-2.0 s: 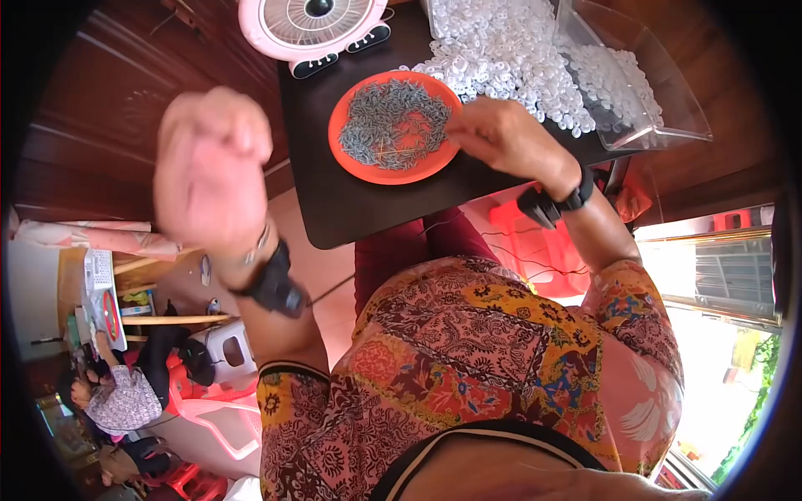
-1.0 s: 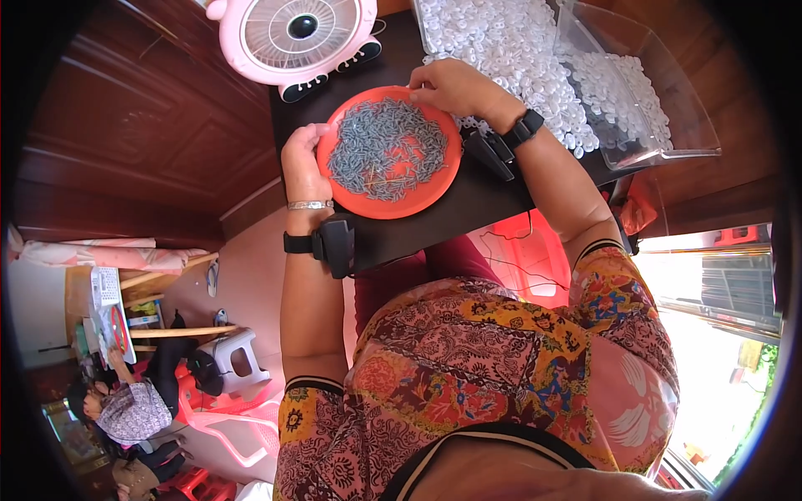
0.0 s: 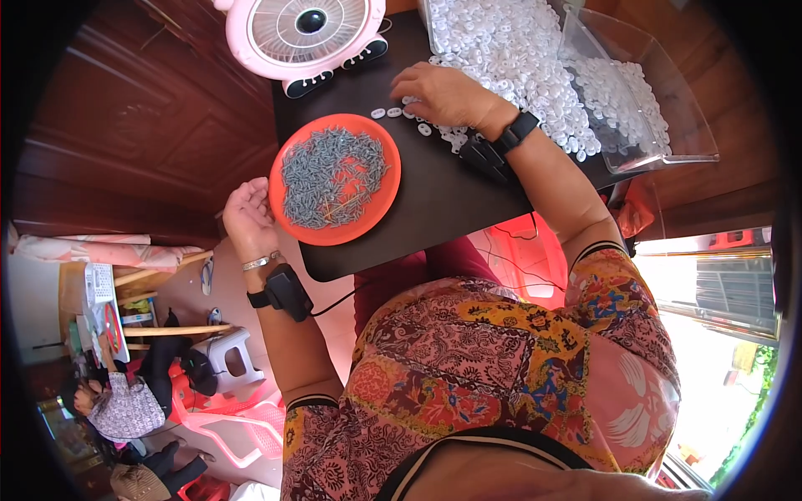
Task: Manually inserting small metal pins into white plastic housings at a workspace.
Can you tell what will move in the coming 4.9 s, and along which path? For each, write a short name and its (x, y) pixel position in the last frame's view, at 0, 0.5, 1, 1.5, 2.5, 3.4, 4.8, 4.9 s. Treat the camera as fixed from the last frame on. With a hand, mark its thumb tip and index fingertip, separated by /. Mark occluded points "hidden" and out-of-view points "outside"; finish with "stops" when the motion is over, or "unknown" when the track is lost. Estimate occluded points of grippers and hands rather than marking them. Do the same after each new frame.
orange plate of metal pins: (335, 179) (339, 171) (339, 168) stops
left hand: (242, 185)/(259, 181) (250, 170)/(264, 165) (267, 137)/(272, 133) (301, 135)/(309, 138) (306, 137)/(315, 144) stops
right hand: (413, 108)/(398, 96) (432, 114)/(415, 101) (416, 98)/(412, 91) (380, 153)/(378, 142) (362, 158)/(371, 147) (408, 105)/(408, 100) (418, 112)/(422, 111) (417, 113)/(422, 110)

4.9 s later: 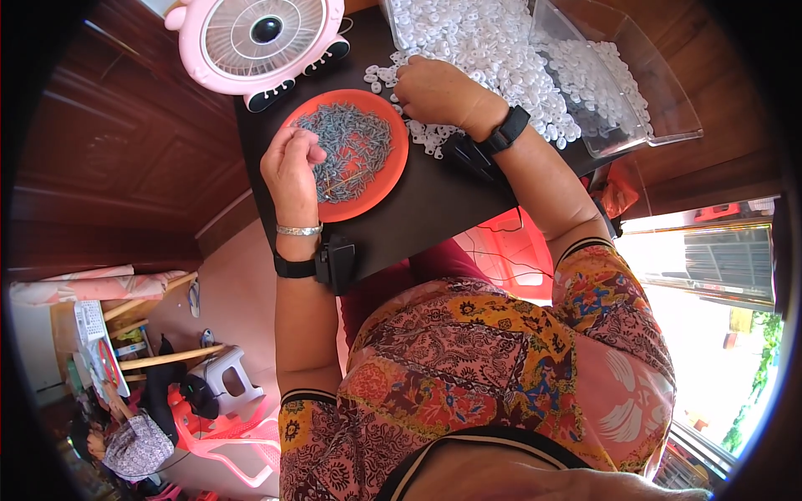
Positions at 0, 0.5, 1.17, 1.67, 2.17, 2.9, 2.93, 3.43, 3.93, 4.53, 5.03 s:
white plastic housing: hidden hidden hidden (374, 110) (354, 136) (342, 137) (342, 138) (343, 127) (349, 136) (339, 127) (324, 126)
left hand: (305, 132)/(313, 139) (304, 133)/(314, 138) (302, 132)/(315, 138) (321, 132)/(332, 138) (351, 135)/(357, 144) (332, 136)/(339, 156) (333, 137)/(339, 157) (339, 129)/(352, 142) (339, 130)/(356, 143) (334, 127)/(347, 140) (320, 125)/(329, 140)
right hand: (411, 102)/(415, 100) (413, 101)/(414, 100) (406, 81)/(409, 80) (373, 101)/(375, 103) (357, 129)/(357, 125) (361, 134)/(348, 122) (361, 137)/(349, 125) (355, 132)/(354, 121) (355, 132)/(357, 128) (360, 138)/(354, 122) (373, 150)/(369, 145)

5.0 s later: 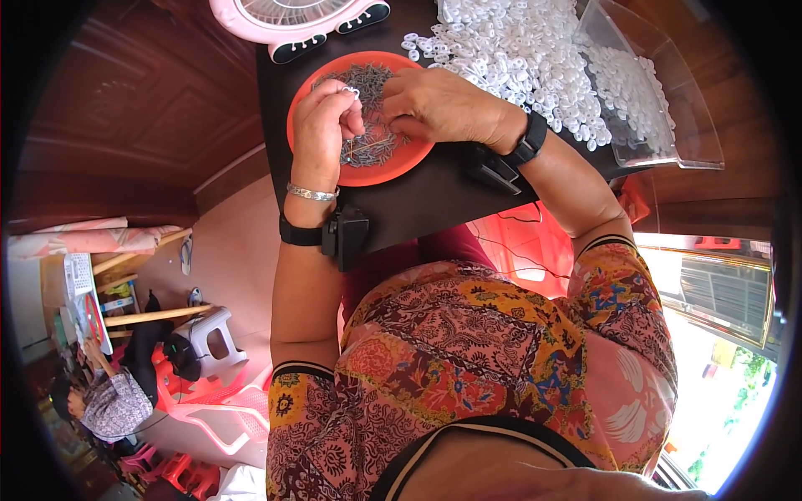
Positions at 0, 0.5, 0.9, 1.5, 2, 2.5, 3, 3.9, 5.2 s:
white plastic housing: (352, 93) (354, 90) (369, 95) (375, 97) (363, 93) (371, 97) (380, 104) (384, 105) (386, 108)
left hand: (347, 91)/(355, 108) (349, 90)/(358, 105) (365, 92)/(373, 104) (368, 96)/(381, 105) (359, 92)/(366, 106) (370, 98)/(373, 113) (376, 105)/(372, 122) (380, 107)/(380, 121) (383, 109)/(380, 124)
right hand: (400, 125)/(397, 120) (387, 102)/(401, 99) (382, 87)/(393, 99) (381, 93)/(391, 104) (388, 84)/(383, 88) (387, 84)/(387, 89) (390, 96)/(389, 96) (395, 97)/(394, 98) (397, 98)/(399, 102)

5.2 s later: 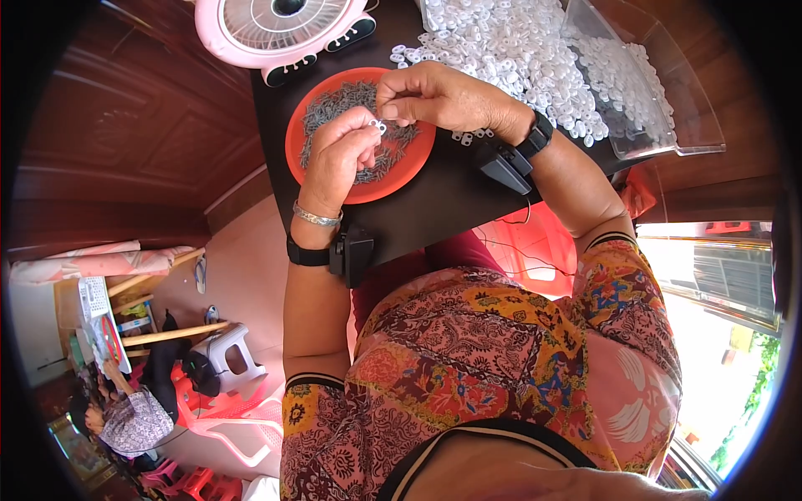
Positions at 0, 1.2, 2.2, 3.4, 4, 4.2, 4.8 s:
white plastic housing: (378, 127) (375, 120) (381, 123) (377, 118) (380, 118) (381, 117) (353, 107)
small metal pin: (380, 119) (379, 110) (378, 115) (374, 110) (366, 105) (363, 103) (354, 97)
left hand: (375, 128)/(374, 142) (374, 121)/(375, 135) (381, 124)/(378, 139) (374, 120)/(375, 134) (379, 120)/(379, 130) (379, 119)/(380, 130) (347, 108)/(354, 120)
right hand: (387, 116)/(391, 120) (384, 103)/(376, 102) (387, 116)/(391, 109) (386, 111)/(385, 105) (387, 115)/(390, 110) (387, 115)/(391, 110) (404, 44)/(397, 42)

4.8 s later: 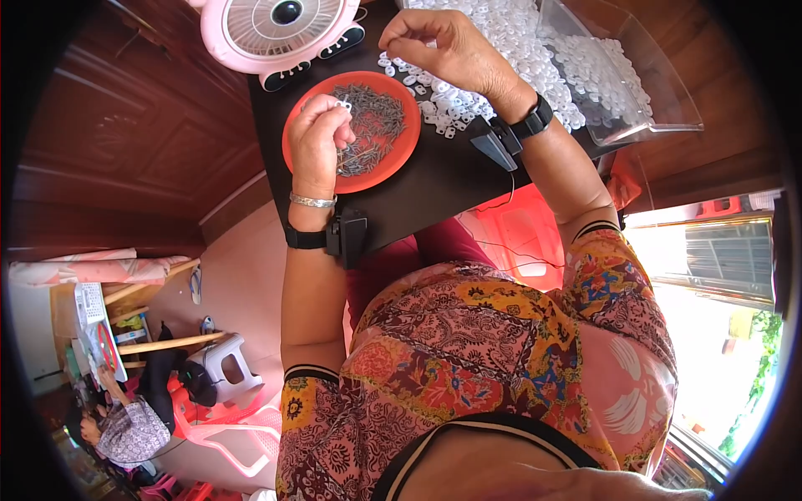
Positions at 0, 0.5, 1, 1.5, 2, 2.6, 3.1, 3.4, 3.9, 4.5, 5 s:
white plastic housing: (345, 106) (321, 108) (339, 195) (340, 201) (355, 211) (358, 197) (363, 199) (357, 197) (348, 199) stops
white plastic housing: hidden hidden hidden hidden (375, 168) (370, 181) (366, 191) (364, 196) (357, 196) (360, 185) (351, 195)
small metal pin: (346, 98) (320, 97) (338, 187) (339, 193) (354, 202) (357, 188) (362, 191) hidden hidden hidden hidden
left hand: (339, 107)/(346, 118) (316, 111)/(329, 120) (333, 198)/(344, 204) (334, 205)/(347, 210) (349, 213)/(365, 213) (350, 201)/(365, 199) (358, 202)/(369, 200) (352, 203)/(364, 200) (340, 205)/(354, 210) (341, 202)/(357, 206) (342, 204)/(359, 203)
right hand: (390, 48)/(384, 47) (452, 42)/(446, 39) (426, 103)/(426, 94) (427, 106)/(426, 95) (384, 157)/(371, 152) (366, 184)/(359, 180) (371, 192)/(363, 185) (373, 194)/(363, 187) (361, 182)/(356, 172) (366, 181)/(362, 176) (360, 196)/(353, 190)

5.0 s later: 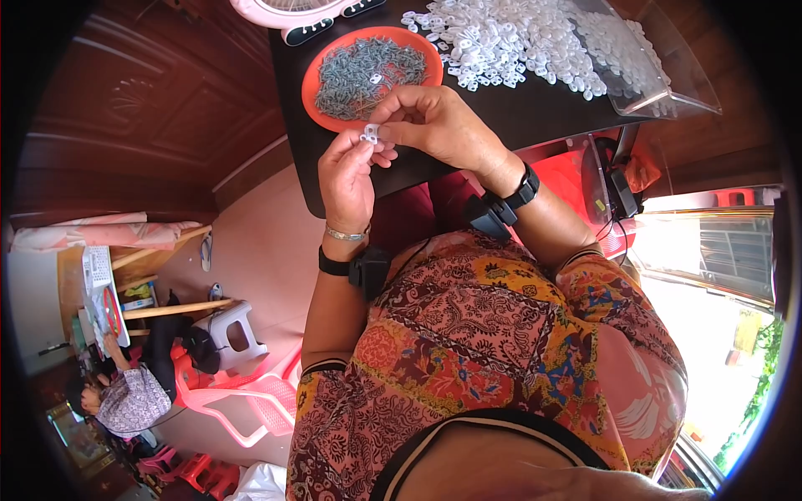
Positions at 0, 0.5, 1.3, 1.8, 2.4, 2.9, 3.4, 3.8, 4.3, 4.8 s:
white plastic housing: (368, 139) (375, 140) (383, 140) (385, 139) (385, 137) (388, 148) (391, 159) (390, 167) stops
white plastic housing: (372, 130) (375, 122) (383, 126) (384, 129) (384, 129) (387, 143) (390, 154) (389, 163) (395, 174) (392, 166)
left hand: (363, 141)/(380, 142) (369, 143)/(382, 147) (380, 143)/(388, 150) (383, 141)/(390, 150) (380, 139)/(389, 146) (382, 151)/(398, 150) (374, 151)/(394, 160) (372, 156)/(390, 171) (373, 168)/(386, 192) (377, 163)/(391, 180)
right hand: (381, 132)/(375, 126) (388, 120)/(379, 114) (393, 126)/(386, 122) (395, 127)/(387, 123) (394, 142)/(388, 130) (401, 163)/(393, 140) (398, 174)/(391, 147) (392, 181)/(385, 156) (394, 193)/(389, 169) (399, 197)/(387, 159)

